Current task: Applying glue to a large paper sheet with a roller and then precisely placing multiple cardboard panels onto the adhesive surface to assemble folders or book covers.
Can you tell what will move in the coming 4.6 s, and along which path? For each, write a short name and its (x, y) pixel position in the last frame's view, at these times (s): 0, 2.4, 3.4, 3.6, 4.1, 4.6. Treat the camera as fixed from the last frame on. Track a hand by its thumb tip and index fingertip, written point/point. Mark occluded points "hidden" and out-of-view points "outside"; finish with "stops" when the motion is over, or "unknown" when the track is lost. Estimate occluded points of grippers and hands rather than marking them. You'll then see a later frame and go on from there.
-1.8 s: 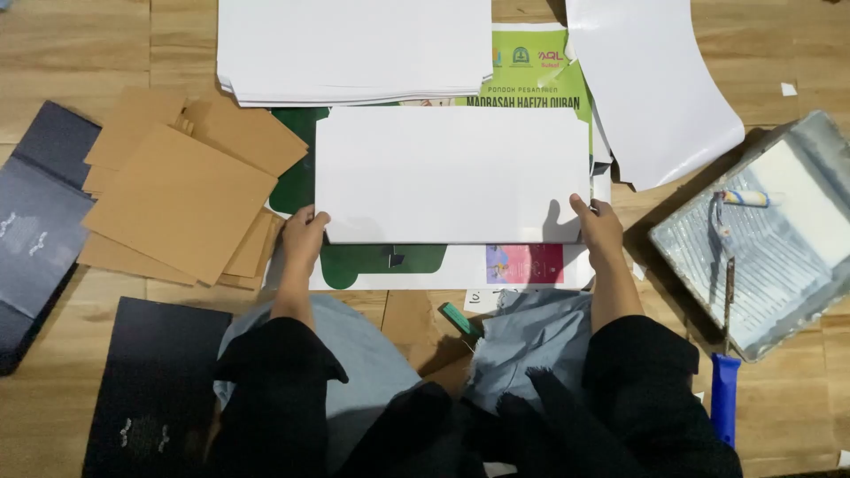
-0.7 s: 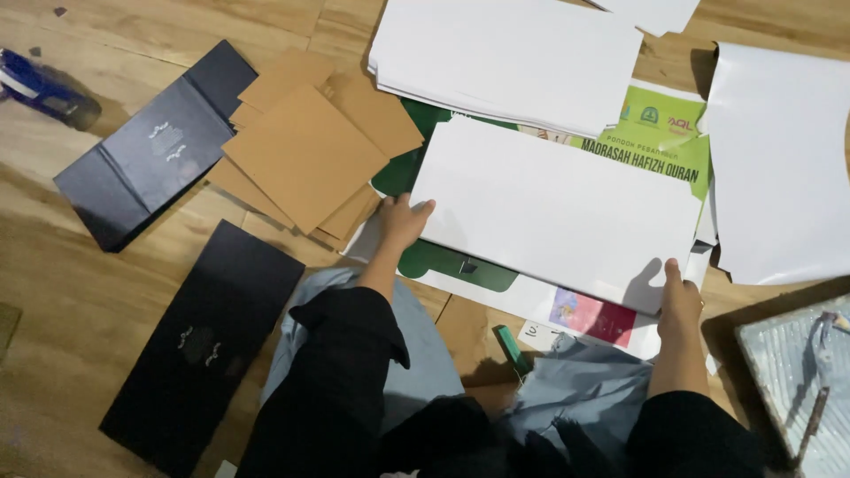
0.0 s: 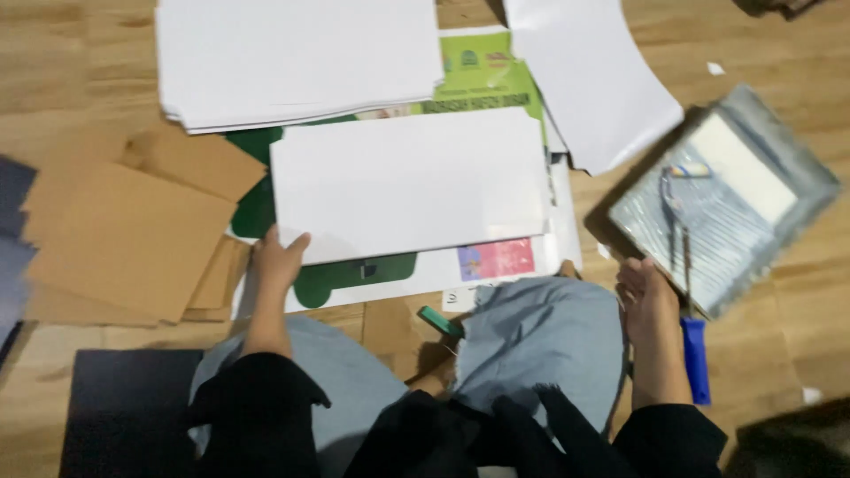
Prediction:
paint roller with blue handle: (688, 285) (675, 200) (563, 179) (437, 203) (367, 209) (350, 196)
left hand: (307, 236)/(276, 229) (281, 236)/(278, 221) (281, 240)/(280, 225) (267, 230)/(274, 222) (175, 224)/(177, 206) (173, 233)/(180, 207)
right hand: (645, 261)/(627, 263) (813, 167)/(781, 179) (627, 108)/(632, 118) (490, 144)/(498, 151) (397, 147)/(409, 152) (385, 125)/(400, 130)

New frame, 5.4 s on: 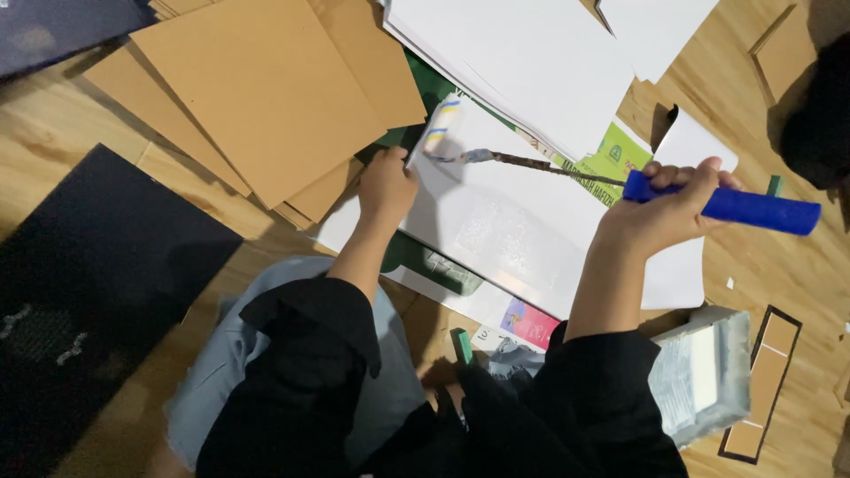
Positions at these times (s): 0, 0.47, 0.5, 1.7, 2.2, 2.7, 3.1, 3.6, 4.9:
paint roller with blue handle: (611, 182) (686, 212) (698, 222) (628, 382) (644, 346) (684, 308) (686, 302) (700, 335) (710, 395)
left hand: (405, 168)/(405, 154) (393, 179)/(403, 171) (392, 179)/(403, 171) (392, 182)/(401, 172) (394, 182)/(403, 173) (391, 183)/(402, 174) (395, 182)/(400, 172) (390, 180)/(402, 173) (388, 179)/(399, 171)
right hand: (721, 162)/(724, 175) (793, 204)/(803, 217) (810, 219)/(816, 234) (695, 429)/(705, 427) (701, 372)/(698, 381) (741, 331)/(747, 328) (748, 323)/(746, 320) (761, 355)/(751, 359) (777, 421)/(772, 430)

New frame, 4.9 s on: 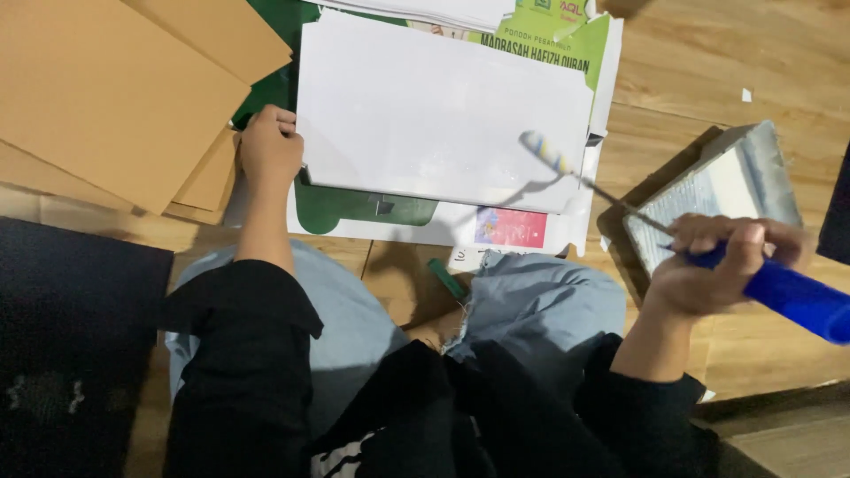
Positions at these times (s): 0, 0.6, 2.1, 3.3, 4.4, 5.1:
paint roller with blue handle: (667, 231) (795, 339) (785, 298) (726, 205) (743, 242) (620, 210)
right hand: (745, 232)/(744, 244) outside outside (849, 199)/(821, 199) (839, 246)/(836, 266) (746, 179)/(717, 207)

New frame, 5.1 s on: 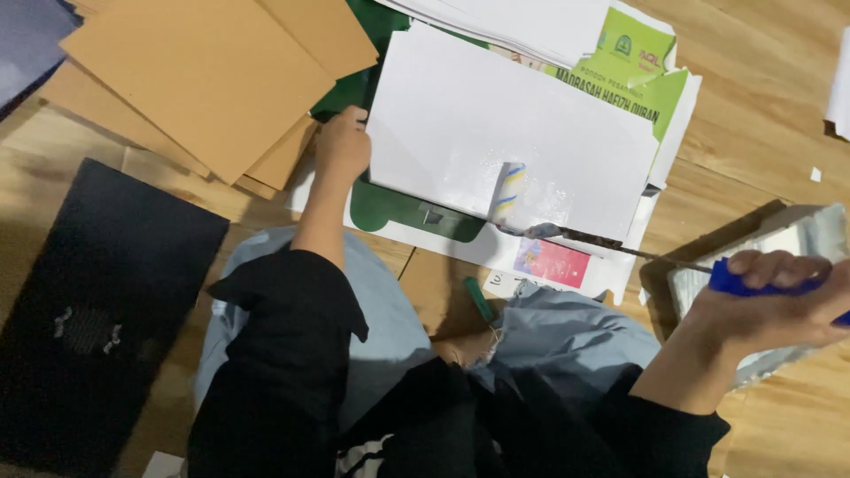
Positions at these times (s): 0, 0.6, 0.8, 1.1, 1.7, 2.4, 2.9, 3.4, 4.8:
paint roller with blue handle: (684, 264) (571, 196) (540, 179) (662, 179) (655, 209) (460, 172) (431, 161) (435, 140) (547, 211)
left hand: (348, 134)/(365, 116) (288, 69)/(304, 53) (329, 82)/(336, 75) (358, 130)/(364, 129) (354, 137)/(363, 125) (362, 136)/(364, 124) (365, 139)/(367, 125) (361, 135)/(364, 124) (356, 134)/(360, 121)
right hand: (832, 258)/(793, 280) (723, 180)/(692, 190) (674, 146)/(668, 154) (811, 128)/(801, 140) (729, 213)/(734, 215) (459, 254)/(471, 242) (422, 229)/(436, 221) (440, 201)/(453, 191) (552, 262)/(558, 259)

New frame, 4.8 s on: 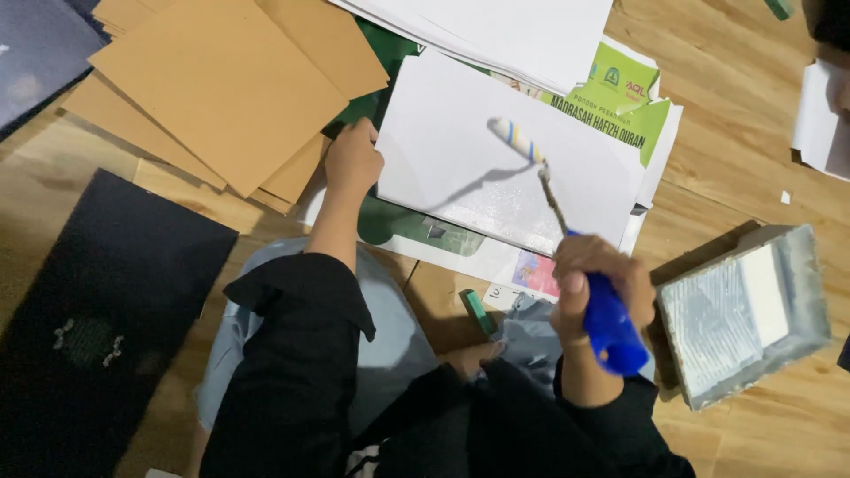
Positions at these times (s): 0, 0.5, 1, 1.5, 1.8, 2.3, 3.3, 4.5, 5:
paint roller with blue handle: (563, 228) (605, 242) (659, 208) (713, 227) (693, 280) (720, 255) (736, 287) (778, 306) (703, 300)
right hand: (569, 275)/(572, 272) (615, 278)/(613, 276) (662, 243)/(665, 246) (761, 258)/(770, 268) (756, 309)/(761, 321) (776, 278)/(777, 280) outside/(835, 302) outside (800, 306)/(813, 320)

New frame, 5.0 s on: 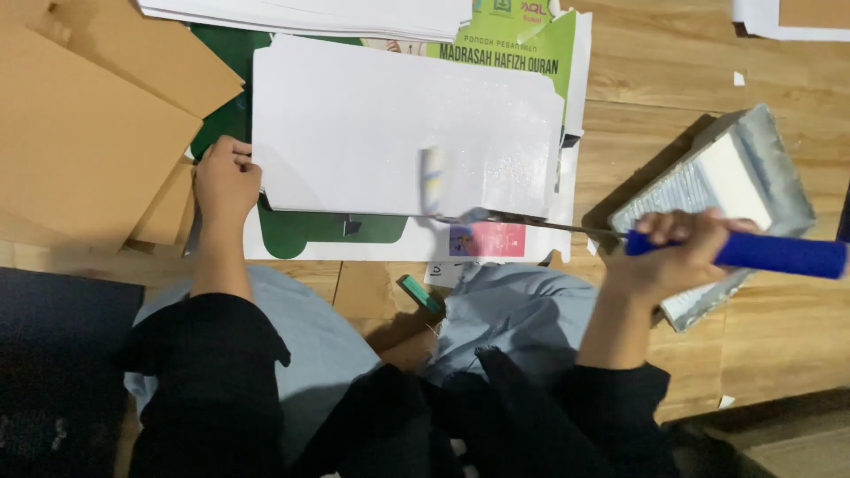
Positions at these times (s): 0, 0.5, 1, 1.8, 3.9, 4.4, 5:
paint roller with blue handle: (618, 235) (725, 150) (709, 185) (679, 248) hidden (682, 327) hidden
left hand: (244, 170)/(251, 157) (242, 171)/(248, 158) (237, 161)/(253, 151) (219, 137)/(236, 150) (242, 142)/(246, 153) (189, 146)/(124, 117) (184, 157)/(200, 113)
right hand: (715, 218)/(730, 230) (838, 152)/(833, 163) unknown

